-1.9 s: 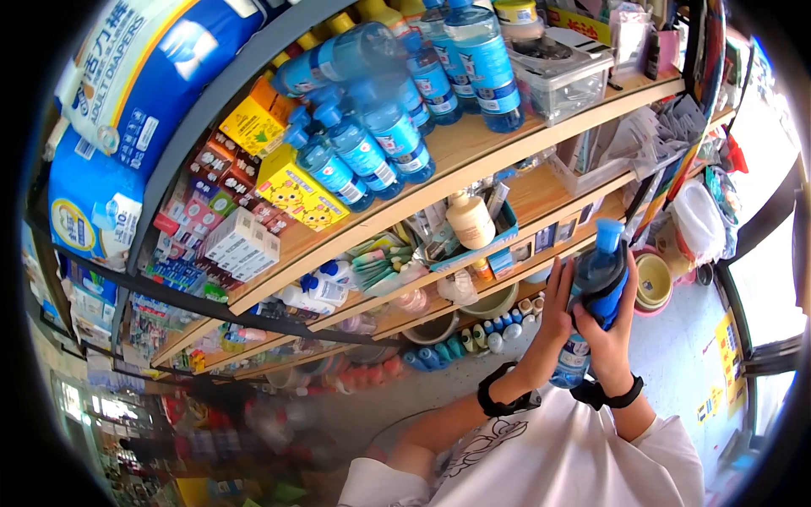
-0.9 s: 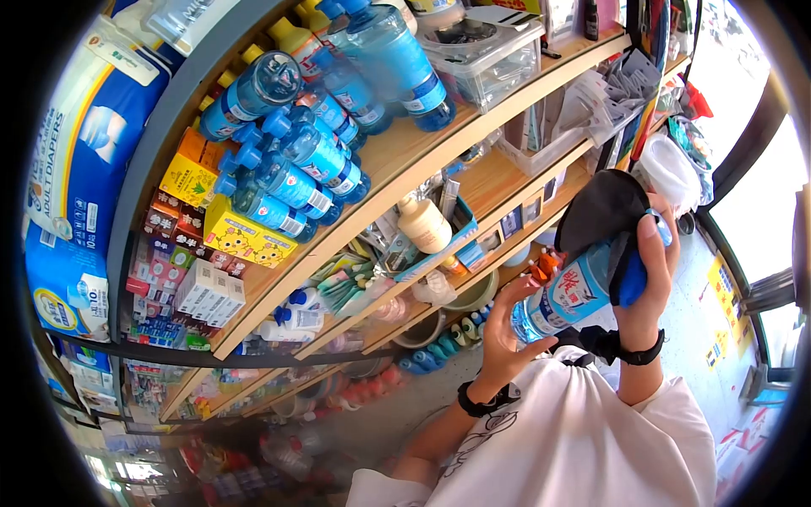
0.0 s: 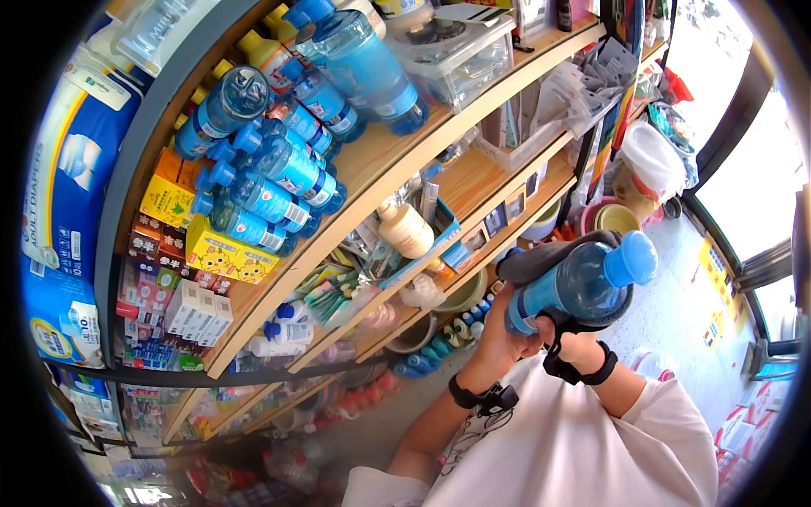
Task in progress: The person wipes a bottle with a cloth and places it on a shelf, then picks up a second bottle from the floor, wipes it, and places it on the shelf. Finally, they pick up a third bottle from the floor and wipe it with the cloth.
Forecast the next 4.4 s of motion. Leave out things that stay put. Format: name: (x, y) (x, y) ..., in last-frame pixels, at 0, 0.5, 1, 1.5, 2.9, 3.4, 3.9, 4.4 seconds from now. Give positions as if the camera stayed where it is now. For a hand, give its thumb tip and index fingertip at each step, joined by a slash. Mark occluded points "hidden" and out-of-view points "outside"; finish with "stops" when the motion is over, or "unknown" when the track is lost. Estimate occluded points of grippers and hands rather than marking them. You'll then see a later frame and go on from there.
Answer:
large blue bottle with blue cap: (577, 285) (625, 228) (640, 217) (548, 236) (411, 213) (321, 124) (319, 101) (311, 89)
gray and blue cloth: (558, 269) (593, 256) (569, 263) (573, 321) (542, 323) (542, 324) (550, 319) (558, 312)
left hand: (500, 278)/(535, 290) (538, 315)/(532, 274) (555, 314)/(546, 269) (541, 322)/(494, 240) (468, 251)/(409, 197) (359, 128)/(311, 102) (348, 92)/(307, 80) (342, 77)/(297, 77)
right hand: (528, 328)/(544, 277) (594, 259)/(622, 215) (561, 280)/(603, 234) (522, 324)/(573, 236) (559, 260)/(546, 287) (557, 269)/(547, 297) (566, 266)/(556, 292) (575, 260)/(565, 289)

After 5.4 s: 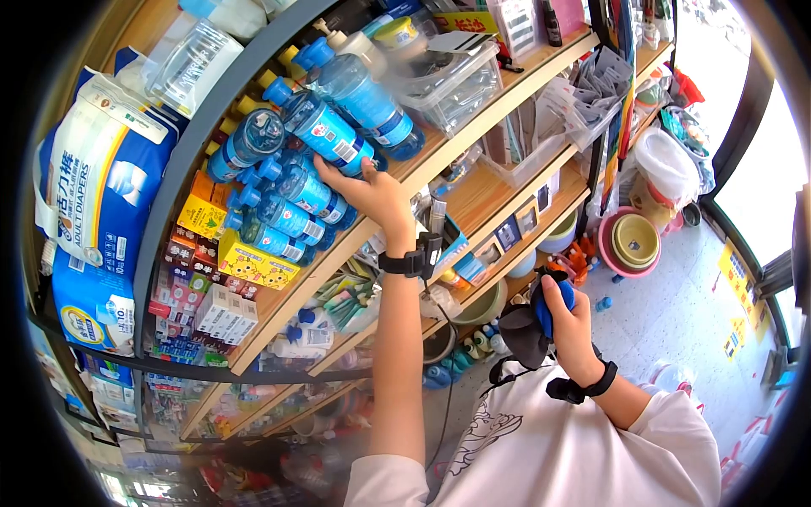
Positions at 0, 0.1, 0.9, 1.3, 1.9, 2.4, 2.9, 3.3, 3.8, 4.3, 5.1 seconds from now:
gray and blue cloth: (532, 322) (534, 322) (554, 314) (544, 314) (538, 317) (540, 320) (549, 317) (551, 315) (541, 321) (547, 316) (532, 320)
large blue bottle with blue cap: (366, 100) (366, 100) (366, 100) (366, 100) (363, 100) (361, 100) (354, 111) (350, 111) (351, 102) (359, 93) (352, 95)
left hand: (366, 154)/(319, 148) (364, 155)/(317, 149) (371, 159)/(360, 128) (387, 153)/(356, 132) (414, 133)/(382, 119) (413, 124)/(374, 119) (400, 131)/(348, 126) (395, 138)/(338, 126) (397, 120)/(328, 115) (405, 115)/(336, 108) (399, 116)/(334, 113)
right hand: (547, 277)/(541, 302) (550, 276)/(542, 302) (572, 270)/(564, 297) (560, 270)/(552, 297) (554, 272)/(547, 300) (559, 274)/(550, 298) (567, 273)/(558, 293) (571, 272)/(562, 291) (558, 277)/(550, 288) (568, 271)/(560, 278) (552, 269)/(544, 289)

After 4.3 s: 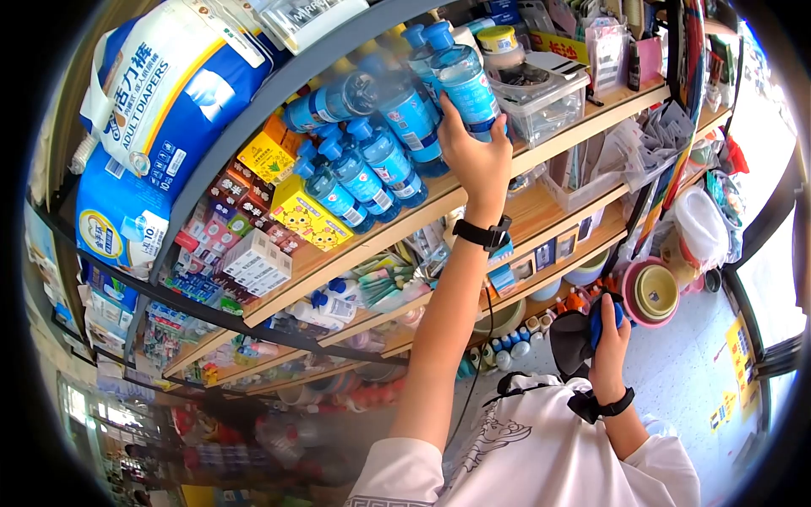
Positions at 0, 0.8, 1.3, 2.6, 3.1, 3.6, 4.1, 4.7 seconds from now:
gray and blue cloth: (580, 333) (566, 334) (577, 330) (561, 329) (566, 332) (565, 330) (566, 324) (563, 319)
small blue bottle: (332, 101) (332, 101) (332, 101) (284, 151) (282, 150) (287, 143) (289, 144) (295, 133)
left hand: (501, 116)/(441, 90) (495, 116)/(439, 94) (391, 116)/(363, 93) (309, 160)/(270, 135) (305, 164)/(256, 148) (310, 159)/(261, 143) (318, 160)/(276, 143) (325, 148)/(288, 131)
right hand: (608, 296)/(598, 301) (596, 291)/(583, 308) (606, 288)/(593, 297) (584, 289)/(573, 301) (590, 291)/(578, 305) (589, 291)/(578, 304) (591, 284)/(579, 297) (588, 282)/(577, 296)

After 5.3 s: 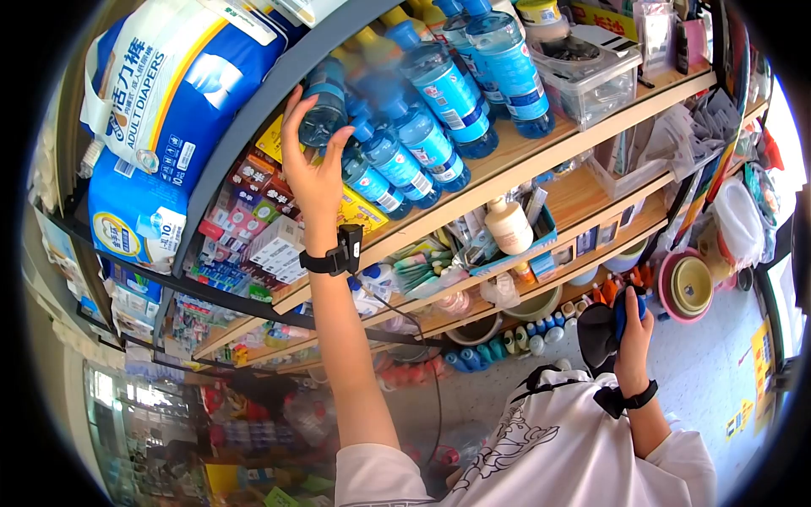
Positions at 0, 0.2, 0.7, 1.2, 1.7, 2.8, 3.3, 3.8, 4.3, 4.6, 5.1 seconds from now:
gray and blue cloth: (606, 326) (608, 327) (608, 328) (605, 329) (673, 335) (648, 385) (658, 381) (686, 334) (713, 300) (700, 296) (692, 343)
small blue bottle with blue cap: hidden hidden hidden hidden hidden (650, 339) (651, 344) (672, 353) (706, 328) (715, 319) (717, 288)
left hand: (355, 122)/(317, 92) (352, 121)/(313, 90) (349, 120)/(306, 92) (337, 119)/(300, 95) (604, 341)/(611, 332) (648, 349)/(645, 331) (651, 349)/(653, 339) (664, 364)/(665, 356) (712, 340)/(710, 310) (719, 336)/(720, 289) (723, 308)/(720, 263)
right hand: (633, 287)/(621, 299) (636, 287)/(623, 301) (635, 288)/(623, 303) (632, 291)/(620, 299) (685, 339)/(689, 330) (648, 390)/(647, 392) (664, 382)/(657, 383) (691, 346)/(683, 348) (727, 318)/(712, 316) (714, 311)/(704, 311) (710, 295)/(688, 289)

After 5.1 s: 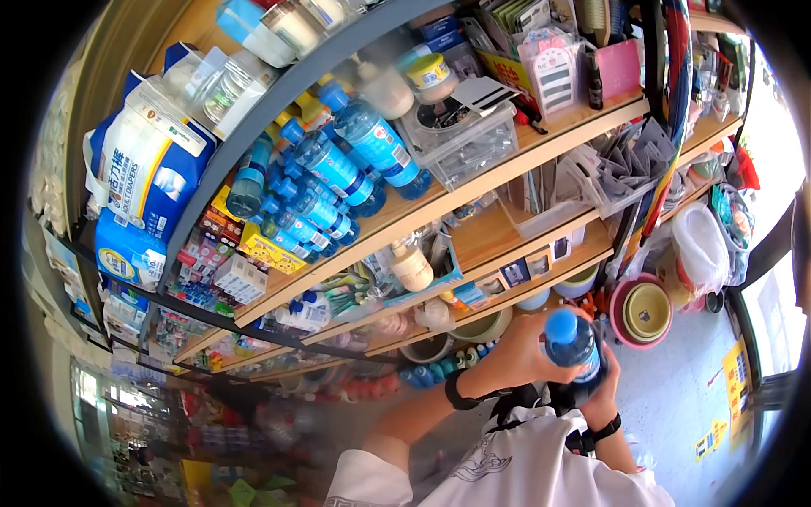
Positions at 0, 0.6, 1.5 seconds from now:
gray and blue cloth: (580, 387) (560, 403) (582, 358)
small blue bottle with blue cap: (573, 346) (559, 342) (551, 344)
left hand: (579, 368)/(583, 321) (570, 352)/(571, 315) (559, 365)/(545, 326)
right hand: (605, 341)/(581, 334) (573, 351)/(549, 348) (572, 373)/(569, 346)

